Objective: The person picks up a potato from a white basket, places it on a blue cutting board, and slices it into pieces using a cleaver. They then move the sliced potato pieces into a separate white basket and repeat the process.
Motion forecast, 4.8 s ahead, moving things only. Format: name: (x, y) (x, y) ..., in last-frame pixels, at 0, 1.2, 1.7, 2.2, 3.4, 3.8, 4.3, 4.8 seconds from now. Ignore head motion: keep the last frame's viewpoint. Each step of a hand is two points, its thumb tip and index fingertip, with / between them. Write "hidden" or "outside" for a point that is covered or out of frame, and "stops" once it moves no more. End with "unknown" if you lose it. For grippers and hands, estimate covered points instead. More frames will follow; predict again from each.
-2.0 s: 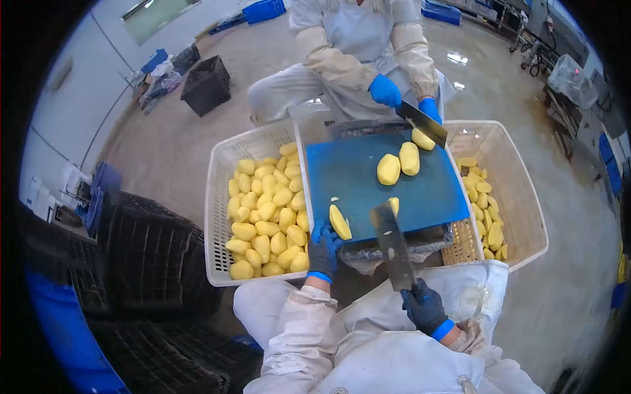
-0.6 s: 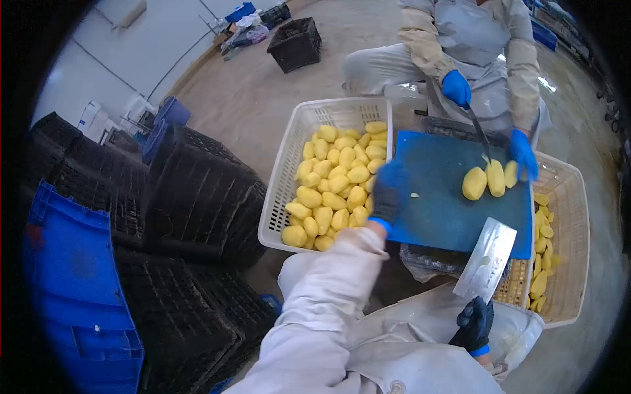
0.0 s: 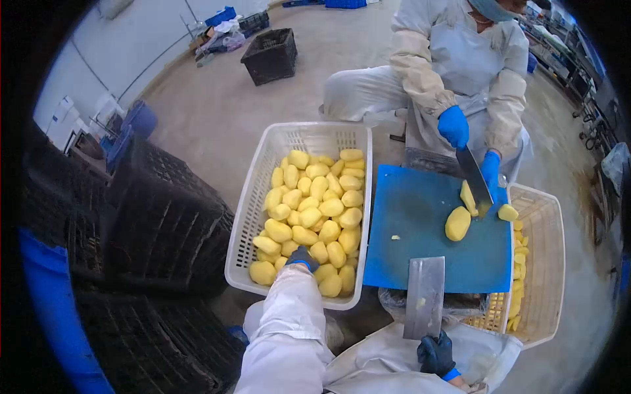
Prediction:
steel cleaver: (425, 304) (430, 292) (433, 272) (464, 315) (484, 320) (487, 321) (489, 318) (484, 309)
peeled potato: hidden (405, 252) (415, 266) (402, 279) hidden hidden hidden hidden
left hand: (316, 262)/(298, 249) (414, 257)/(406, 240) (384, 281)/(376, 265) (393, 274)/(390, 263) (435, 308)/(434, 298) (432, 297)/(426, 292) (420, 287)/(422, 278) (418, 284)/(420, 275)
right hand: (424, 338)/(425, 333) (426, 332)/(431, 328) (430, 317)/(436, 312) (448, 349)/(448, 348) (467, 345)/(467, 341) (470, 345)/(470, 342) (473, 344)/(473, 340) (472, 336)/(471, 334)

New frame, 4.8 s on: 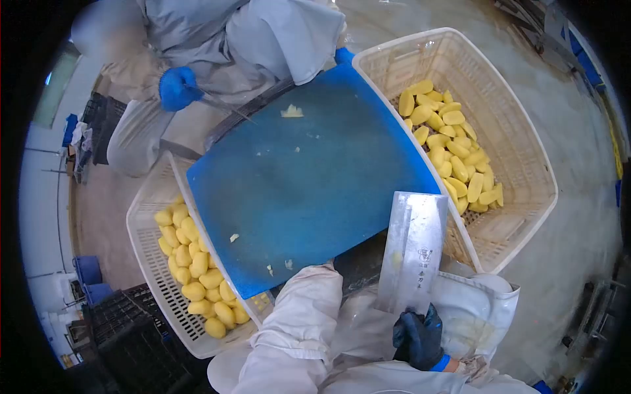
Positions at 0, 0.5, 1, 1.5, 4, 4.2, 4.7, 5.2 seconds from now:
steel cleaver: (412, 261) (416, 266) (407, 261) (435, 281) (356, 304) (351, 293) (352, 288) (303, 318)
peeled potato: hidden hidden hidden hidden hidden hidden (194, 273) (258, 270)
left hand: (338, 244)/(335, 231) (366, 239)/(365, 224) (400, 230)/(400, 214) (325, 327)/(354, 291) (206, 299)/(199, 294) (233, 280)/(222, 277) (204, 272)/(189, 268) (258, 277)/(240, 257)
right hand: (407, 314)/(406, 308) (407, 321)/(407, 312) (401, 322)/(398, 313) (418, 325)/(418, 315) (370, 331)/(373, 325) (367, 328)/(369, 321) (363, 328)/(365, 320) (333, 356)/(335, 346)

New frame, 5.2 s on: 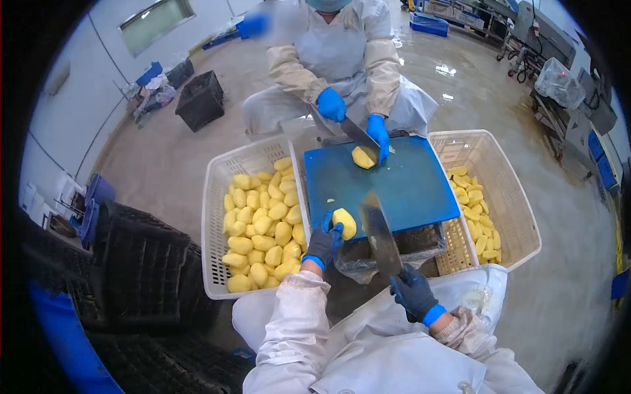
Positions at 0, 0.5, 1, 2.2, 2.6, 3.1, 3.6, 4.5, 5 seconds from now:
steel cleaver: (382, 241) (362, 235) (347, 220) (400, 224) (402, 240) (384, 239) (384, 238) (352, 219) (335, 205)
peeled potato: (343, 224) (341, 224) (339, 222) (508, 186) hidden hidden hidden hidden hidden
peeled potato half: hidden hidden (362, 209) (518, 179) hidden hidden hidden hidden hidden
left hand: (342, 226)/(332, 212) (342, 224)/(334, 212) (341, 223)/(331, 214) (469, 186)/(450, 157) (263, 247)/(261, 248) (294, 274)/(288, 261) (336, 199)/(327, 199) (328, 206)/(320, 198) (334, 212)/(327, 200)
right hand: (391, 278)/(391, 276) (378, 270)/(385, 261) (366, 258)/(372, 249) (403, 277)/(403, 282) (407, 270)/(408, 269) (391, 268)/(392, 267) (393, 273)/(395, 273) (367, 256)/(374, 252) (350, 242)/(355, 234)

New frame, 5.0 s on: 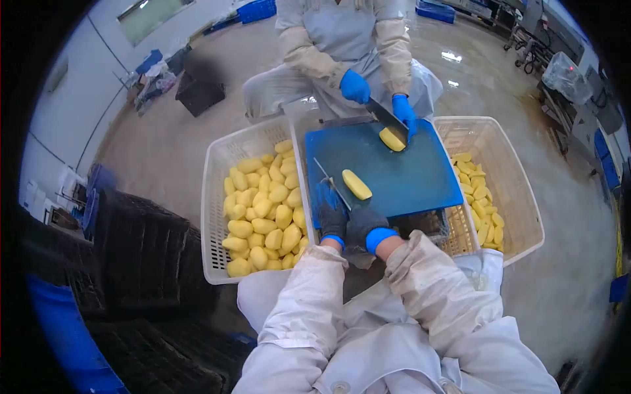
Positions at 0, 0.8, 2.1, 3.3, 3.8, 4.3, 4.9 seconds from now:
steel cleaver: (335, 188) (373, 215) (408, 219) (390, 218) (351, 210) (347, 196) (339, 212)
large peeled potato: hidden hidden hidden (345, 190) (332, 198) (332, 193) (331, 206)
left hand: (335, 195)/(327, 183) (322, 180)/(319, 174) (278, 221)/(277, 217) (348, 186)/(334, 175) (322, 190)/(319, 185) (322, 189)/(319, 185) (322, 197)/(316, 190)
right hand: (350, 226)/(355, 218) (381, 254)/(387, 253) (414, 245)/(412, 250) (393, 251)/(393, 248) (367, 248)/(372, 244) (362, 231)/(370, 230) (358, 249)/(365, 239)

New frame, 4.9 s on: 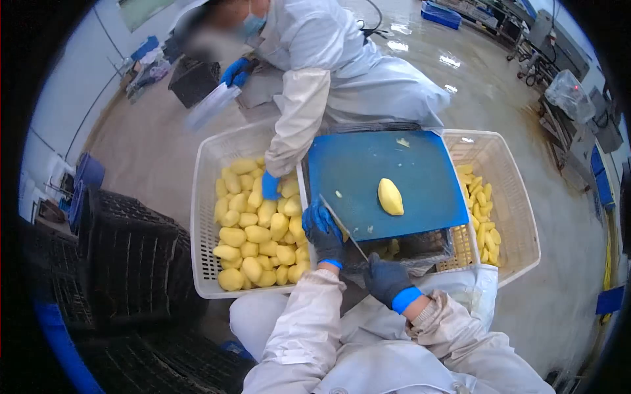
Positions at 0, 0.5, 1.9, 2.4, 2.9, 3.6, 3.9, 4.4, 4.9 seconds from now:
steel cleaver: (346, 231) (388, 258) (430, 234) (417, 253) (510, 226) (532, 227) (547, 238) (521, 241) (426, 227)
peeled potato half: (390, 197) (390, 197) (464, 232) (450, 273) (450, 273) (441, 269) (506, 258) (315, 238) hidden
left hand: (328, 214)/(321, 206) (322, 227)/(315, 210) (366, 179)/(362, 166) (411, 293)/(415, 289) (415, 310)/(414, 299) (430, 285)/(432, 276) (479, 286)/(488, 261) (327, 236)/(317, 222) (294, 264)/(292, 245)
right hand: (366, 272)/(371, 260) (398, 295)/(398, 294) (428, 263)/(423, 267) (433, 296)/(434, 277) (506, 259)/(505, 253) (531, 249)/(529, 248) (542, 258)/(541, 257) (523, 258)/(519, 253) (432, 258)/(432, 258)

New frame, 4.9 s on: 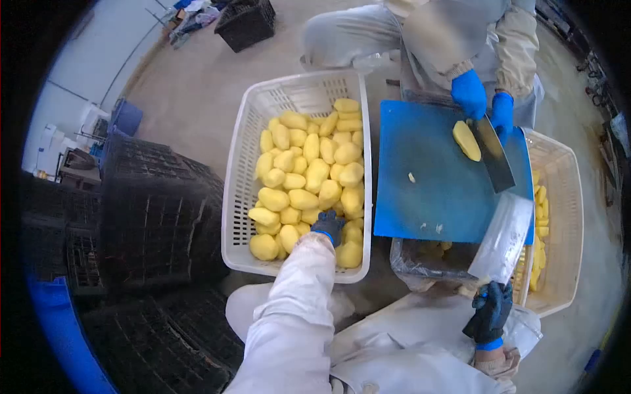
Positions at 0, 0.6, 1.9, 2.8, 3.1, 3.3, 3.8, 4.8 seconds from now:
steel cleaver: (500, 245) (476, 267) (435, 241) (453, 274) (462, 269) (462, 268) (464, 272) (479, 311)
peeled potato: hidden (332, 225) (403, 214) (377, 213) (383, 217) (386, 217) (396, 227) (450, 238)
left hand: (339, 241)/(340, 219) (340, 227)/(331, 215) (408, 214)/(407, 200) (377, 216)/(381, 204) (373, 220)/(382, 200) (376, 219)/(386, 201) (389, 236)/(400, 210) (442, 221)/(461, 218)
right hand: (495, 283)/(494, 282) (466, 305)/(469, 299) (438, 292)/(445, 284) (443, 323)/(444, 313) (451, 309)/(454, 304) (453, 309)/(454, 303) (453, 312)/(455, 308) (473, 355)/(472, 346)

